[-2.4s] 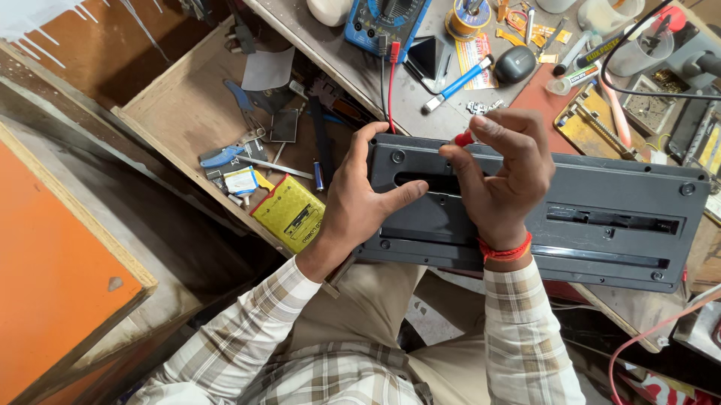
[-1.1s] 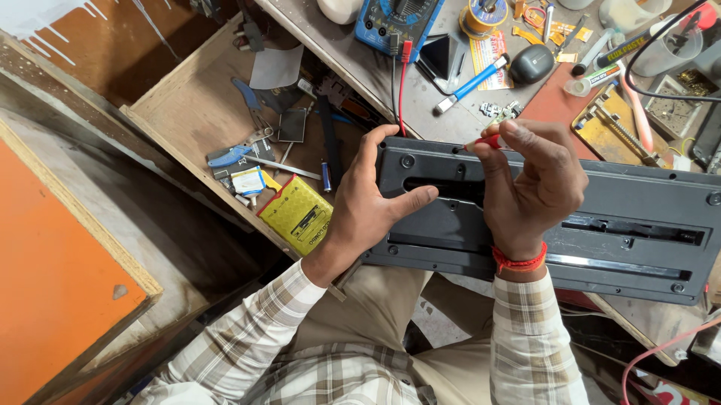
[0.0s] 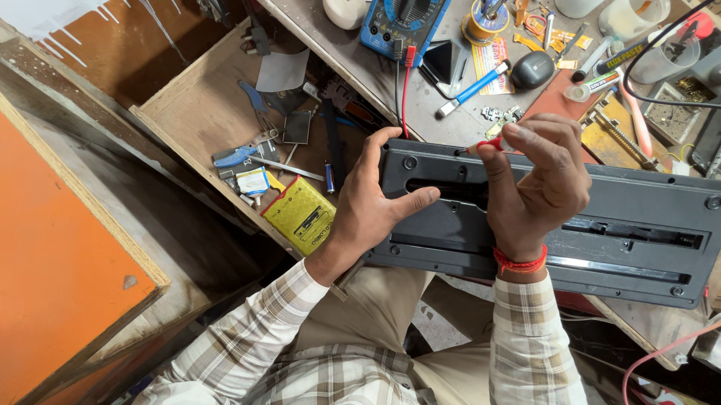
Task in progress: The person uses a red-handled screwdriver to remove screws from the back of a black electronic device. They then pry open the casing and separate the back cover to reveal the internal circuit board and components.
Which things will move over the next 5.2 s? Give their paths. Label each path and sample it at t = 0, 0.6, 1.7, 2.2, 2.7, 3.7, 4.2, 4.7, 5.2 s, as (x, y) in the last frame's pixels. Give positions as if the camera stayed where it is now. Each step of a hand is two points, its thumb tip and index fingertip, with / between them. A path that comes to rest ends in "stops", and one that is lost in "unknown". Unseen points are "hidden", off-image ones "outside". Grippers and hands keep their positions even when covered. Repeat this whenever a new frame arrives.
right hand: (478, 143)/(508, 128) (471, 159)/(506, 134) (497, 136)/(513, 118) (488, 143)/(532, 139) (488, 149)/(529, 140) (496, 144)/(521, 135) (472, 150)/(514, 135) (483, 142)/(524, 130) (500, 146)/(517, 134)

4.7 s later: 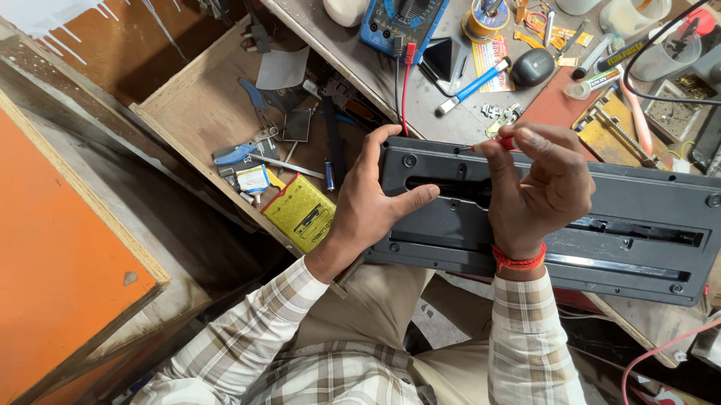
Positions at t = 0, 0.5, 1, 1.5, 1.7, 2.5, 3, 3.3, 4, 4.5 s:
red-handled screwdriver: (500, 143) (495, 140) (501, 142) (500, 142) (499, 142) (498, 141) (496, 143) (495, 143) (501, 144) outside
black keyboard-like device: (546, 220) (547, 220) (546, 221) (546, 221) (546, 220) (545, 221) (546, 221) (546, 221) (546, 219) (518, 219)
left hand: (438, 192)/(399, 129) (436, 193)/(399, 128) (438, 192)/(399, 128) (437, 193)/(399, 127) (438, 192)/(399, 127) (437, 192)/(399, 128) (439, 193)/(400, 129) (438, 193)/(399, 129) (434, 190)/(397, 126) (422, 187)/(388, 127)
right hand: (483, 139)/(524, 127) (501, 143)/(518, 131) (511, 138)/(532, 131) (510, 138)/(533, 131) (509, 138)/(532, 130) (509, 141)/(530, 135) (506, 139)/(526, 133) (506, 141)/(526, 134) (510, 142)/(536, 135) outside

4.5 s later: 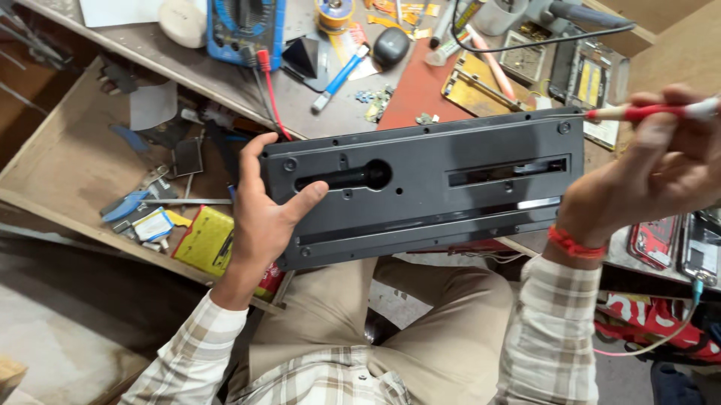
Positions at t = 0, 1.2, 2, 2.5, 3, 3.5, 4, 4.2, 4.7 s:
red-handled screwdriver: (636, 113) (549, 99) (557, 107) (552, 102) (552, 101) (554, 108) (560, 115) stops
black keyboard-like device: (424, 189) (416, 187) (403, 189) stops
left hand: (324, 185)/(276, 136) (490, 185)/(494, 111) (502, 175)/(481, 127) (501, 172)/(482, 123) (500, 176)/(482, 125) (491, 176)/(511, 83) (499, 175)/(489, 123) (499, 174)/(484, 130) (498, 174)/(483, 130)
right hand: (661, 110)/(708, 99) (543, 99)/(577, 92) (548, 105)/(589, 102) (540, 103)/(581, 95) (542, 102)/(575, 95) (554, 106)/(586, 106) (563, 108)/(597, 107) (553, 103)/(597, 103) (548, 105)/(594, 104)

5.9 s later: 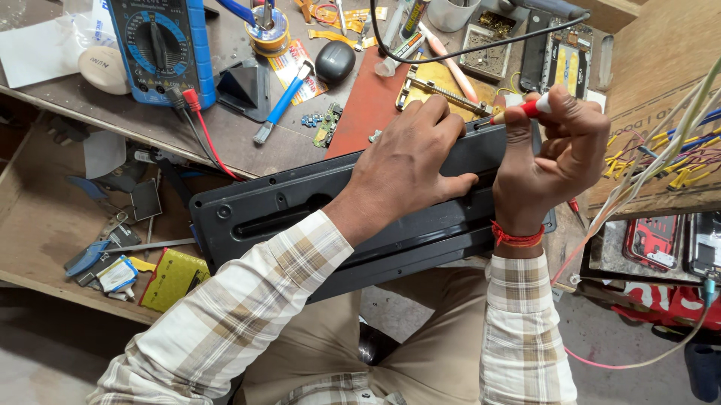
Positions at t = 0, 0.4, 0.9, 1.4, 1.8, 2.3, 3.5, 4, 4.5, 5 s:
red-handled screwdriver: (522, 110) (518, 115) (511, 118) (512, 114) (506, 115) (506, 115) (508, 114) (515, 108) (520, 111) (530, 112)
right hand: (511, 98)/(549, 95) (505, 104)/(550, 97) (489, 111)/(539, 99) (491, 108)/(535, 98) (483, 112)/(530, 97) (479, 114)/(533, 94) (486, 108)/(530, 102) (501, 102)/(537, 89) (515, 102)/(556, 73) (522, 100)/(574, 100)

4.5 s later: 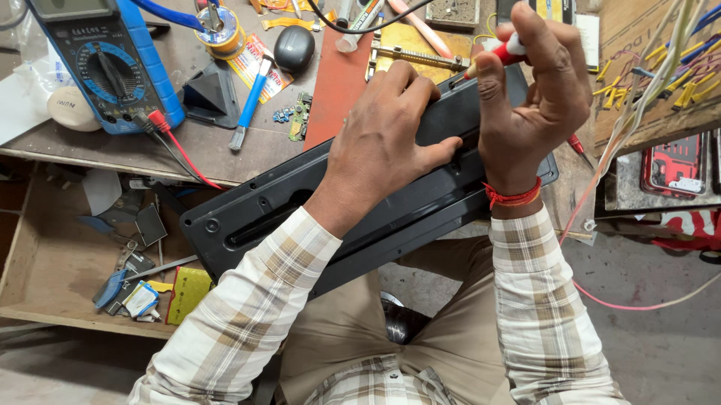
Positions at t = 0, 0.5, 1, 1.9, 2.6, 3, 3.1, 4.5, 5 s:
red-handled screwdriver: (495, 57) (504, 57) (579, 38) (575, 41) (576, 43) (573, 46) (574, 44) (559, 37) (562, 35)
right hand: (488, 49)/(524, 6) (494, 46)/(550, 32) (599, 24)/(645, 9) (577, 25)/(615, 15) (580, 26)/(617, 17) (585, 25)/(619, 19) (583, 24)/(617, 19) (566, 24)/outside (566, 20)/outside

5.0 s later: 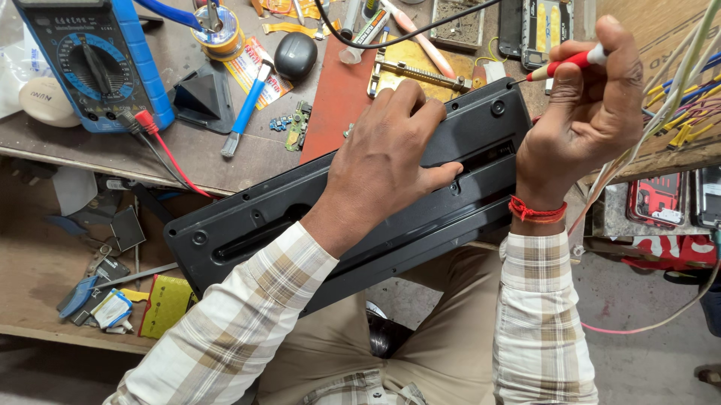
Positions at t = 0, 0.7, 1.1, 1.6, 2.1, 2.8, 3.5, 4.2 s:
right hand: (568, 51)/(607, 21) (569, 59)/(606, 56) (571, 61)/(616, 57) (566, 60)/(614, 61) (556, 66)/(613, 60) (572, 58)/(611, 60) (579, 58)/(611, 57) (580, 59)/(613, 60)

